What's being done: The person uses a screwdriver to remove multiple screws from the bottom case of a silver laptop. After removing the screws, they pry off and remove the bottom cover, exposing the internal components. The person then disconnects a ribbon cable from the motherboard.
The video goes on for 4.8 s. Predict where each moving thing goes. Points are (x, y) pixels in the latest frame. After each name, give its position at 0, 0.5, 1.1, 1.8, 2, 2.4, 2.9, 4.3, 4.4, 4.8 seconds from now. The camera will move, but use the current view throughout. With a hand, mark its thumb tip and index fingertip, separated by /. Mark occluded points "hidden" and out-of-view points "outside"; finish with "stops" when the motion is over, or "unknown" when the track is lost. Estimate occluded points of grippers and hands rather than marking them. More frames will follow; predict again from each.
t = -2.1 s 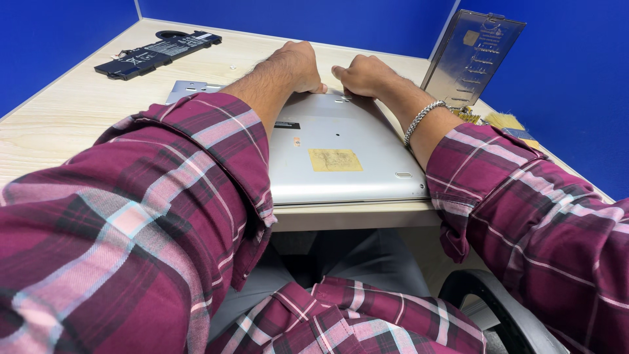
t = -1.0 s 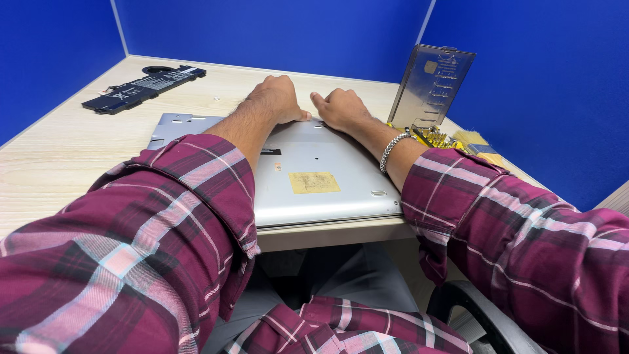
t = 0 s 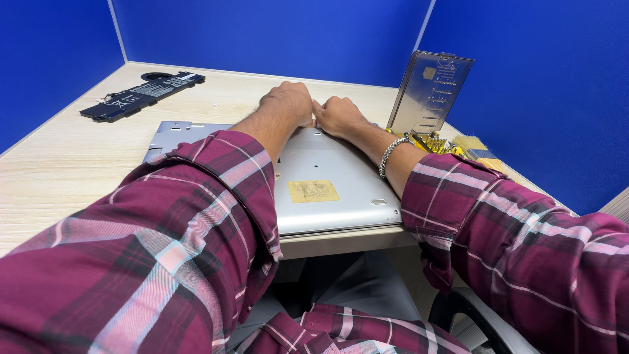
silver laptop: (290, 174) (290, 174) (290, 174) (290, 174) (290, 174) (290, 174) (263, 174) (269, 190) stops
left hand: (314, 127)/(297, 107) (313, 129)/(295, 104) (201, 104)/(178, 103) (187, 108)/(162, 97) (182, 105)/(161, 97) (190, 104)/(163, 98) (193, 97)/(165, 90) (183, 75)/(143, 67) (189, 81)/(153, 77) (211, 91)/(183, 96)
right hand: (312, 102)/(322, 125) (308, 99)/(326, 124) (211, 91)/(229, 104) (199, 108)/(196, 120) (199, 108)/(197, 122) (203, 82)/(199, 117) (242, 78)/(247, 107) (323, 91)/(336, 113) (315, 101)/(334, 117) (315, 105)/(333, 115)

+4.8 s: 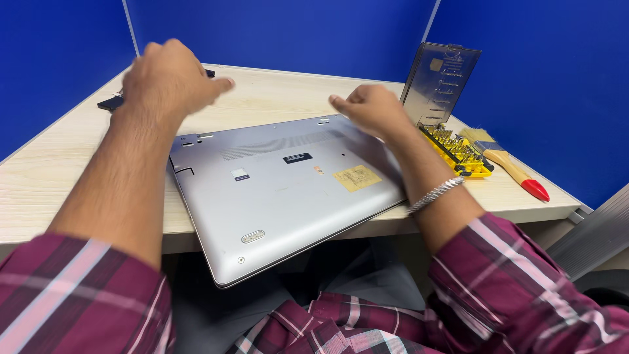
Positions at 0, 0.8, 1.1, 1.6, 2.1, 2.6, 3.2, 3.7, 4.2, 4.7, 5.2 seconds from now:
yellow and black screwdriver: hidden hidden hidden hidden hidden hidden (444, 61) (236, 58) (236, 66) (236, 81) (232, 76)
left hand: (229, 85)/(201, 90) (302, 259)/(335, 185) (317, 251)/(317, 189) (369, 178)/(348, 164) (327, 143)/(303, 127) (227, 138)/(210, 127) (194, 143)/(190, 124) (228, 95)/(234, 84) (225, 109)/(231, 93) (240, 98)/(237, 90) (249, 96)/(230, 80)
right hand: (331, 99)/(349, 109) (484, 155)/(485, 152) (489, 142)/(489, 136) (431, 121)/(444, 111) (440, 110)/(444, 114) (480, 131)/(500, 132) (440, 49)/(446, 51) (222, 41)/(235, 36) (225, 60)/(234, 21) (231, 34)/(238, 40) (224, 31)/(232, 35)

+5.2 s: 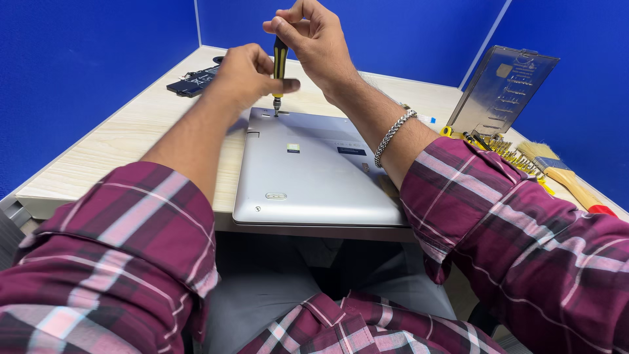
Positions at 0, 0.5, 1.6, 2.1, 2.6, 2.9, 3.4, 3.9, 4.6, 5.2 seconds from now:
yellow and black screwdriver: (280, 66) (282, 65) (281, 65) (281, 62) (282, 59) (283, 66) (284, 65) (284, 66) (388, 58) (426, 80)
left hand: (294, 86)/(277, 70) (285, 85)/(276, 55) (285, 86)/(284, 61) (282, 84)/(285, 74) (277, 82)/(284, 71) (280, 85)/(284, 67) (276, 91)/(281, 58) (281, 95)/(280, 61) (382, 85)/(380, 84) (418, 104)/(416, 100)
right hand: (278, 21)/(285, 26) (280, 23)/(285, 23) (279, 27)/(284, 15) (273, 47)/(283, 12) (273, 54)/(282, 9) (274, 59)/(283, 12) (277, 66)/(286, 13) (276, 64)/(287, 12) (380, 50)/(405, 4) (420, 73)/(446, 37)

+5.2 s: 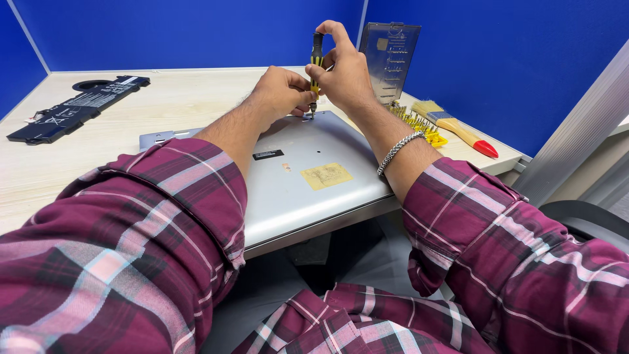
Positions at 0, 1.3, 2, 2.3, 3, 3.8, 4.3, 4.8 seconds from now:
left hand: (315, 97)/(313, 93) (317, 103)/(302, 89) (317, 91)/(308, 64) (314, 102)/(303, 73) (316, 98)/(304, 74) (317, 94)/(310, 64) (322, 95)/(323, 79) (318, 102)/(314, 88)
right hand: (308, 68)/(321, 31) (309, 44)/(315, 35) (317, 48)/(316, 35) (325, 42)/(317, 34) (313, 36)/(314, 34) (309, 41)/(314, 34) (311, 39)/(315, 38) (312, 40)/(318, 46)

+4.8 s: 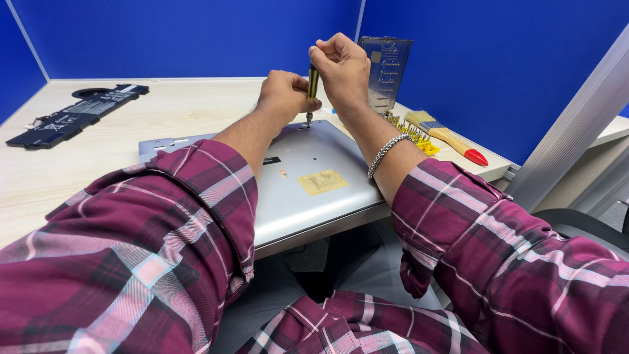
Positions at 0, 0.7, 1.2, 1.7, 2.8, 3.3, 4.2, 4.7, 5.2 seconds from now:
silver laptop: (280, 182) (280, 182) (280, 182) (280, 182) (265, 173) (241, 117) (267, 95) (260, 129) (257, 158)
yellow and black screwdriver: (313, 86) (313, 83) (312, 81) (370, 73) (426, 139) stops
left hand: (316, 108)/(312, 94) (327, 100)/(322, 93) (317, 101)/(317, 95) (315, 88)/(296, 83) (246, 117)/(227, 117) unknown
right hand: (312, 47)/(317, 53) (312, 45)/(319, 50) (312, 47)/(318, 52) (398, 47)/(401, 32) (251, 239)/(246, 177) (238, 181)/(235, 131) (266, 19)/outside (252, 133)/(283, 90) (247, 171)/(267, 135)

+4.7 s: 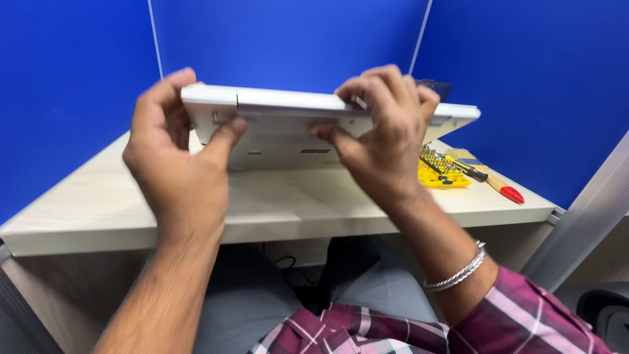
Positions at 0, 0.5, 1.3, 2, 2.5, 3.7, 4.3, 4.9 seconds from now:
silver laptop: (319, 123) (314, 144) (296, 109) (300, 176) (307, 177) stops
left hand: (240, 114)/(193, 73) (221, 156)/(178, 123) (221, 34)/(197, 14) (242, 133)/(233, 133) (245, 127)/(234, 128) (250, 113)/(231, 120) (247, 105)/(230, 116) (243, 106)/(230, 122)
right hand: (311, 130)/(340, 97) (304, 157)/(324, 129) (285, 37)/(285, 37) (288, 130)/(298, 133) (338, 126)/(346, 130) (335, 121)/(345, 130) stops

